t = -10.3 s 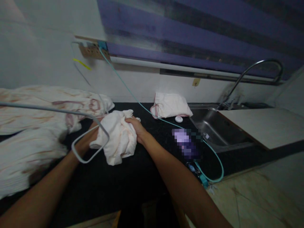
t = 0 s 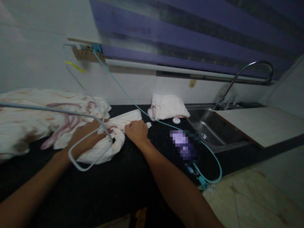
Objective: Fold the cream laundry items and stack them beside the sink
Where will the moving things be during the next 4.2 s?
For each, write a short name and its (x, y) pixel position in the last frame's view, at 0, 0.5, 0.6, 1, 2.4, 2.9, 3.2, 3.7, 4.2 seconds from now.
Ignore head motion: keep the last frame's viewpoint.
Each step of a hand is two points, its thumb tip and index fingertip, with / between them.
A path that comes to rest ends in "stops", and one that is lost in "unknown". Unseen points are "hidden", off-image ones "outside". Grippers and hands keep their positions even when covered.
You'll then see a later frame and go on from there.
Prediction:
cream garment: (110, 136) (107, 139) (105, 139) (100, 141) (101, 141) (88, 129) (80, 133) (68, 144) (69, 143)
left hand: (109, 131)/(107, 123) (102, 132)/(101, 131) (101, 132)/(100, 132) unknown
right hand: (128, 125)/(131, 127) (127, 126)/(128, 124) (127, 127)/(126, 123) (122, 130)/(122, 125) (129, 127)/(128, 125) (130, 127)/(129, 124) (127, 128)/(126, 125) (124, 129)/(124, 127) (124, 126)/(128, 133)

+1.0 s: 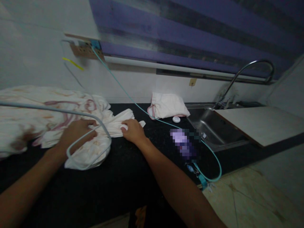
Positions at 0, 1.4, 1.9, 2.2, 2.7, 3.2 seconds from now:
cream garment: (100, 139) (100, 139) (87, 127) (79, 131) (67, 142) (68, 141)
right hand: (122, 128)/(121, 124) (128, 125)/(128, 123) (129, 125)/(128, 123) (126, 126)/(125, 124) (124, 127)/(124, 125) (123, 125)/(127, 132)

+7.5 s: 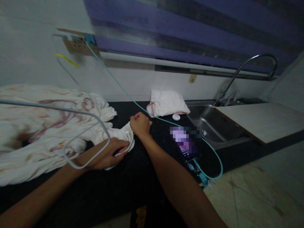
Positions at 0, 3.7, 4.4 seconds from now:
cream garment: (88, 138) (99, 136) (103, 137)
right hand: (134, 118)/(134, 120) (138, 122)/(139, 114) (139, 117)/(137, 115)

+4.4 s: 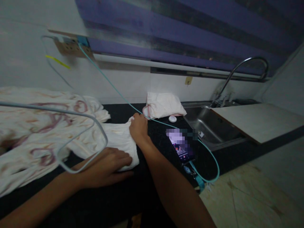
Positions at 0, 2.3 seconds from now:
cream garment: (95, 142) (104, 158)
right hand: (134, 120)/(133, 118) (138, 129)/(139, 126)

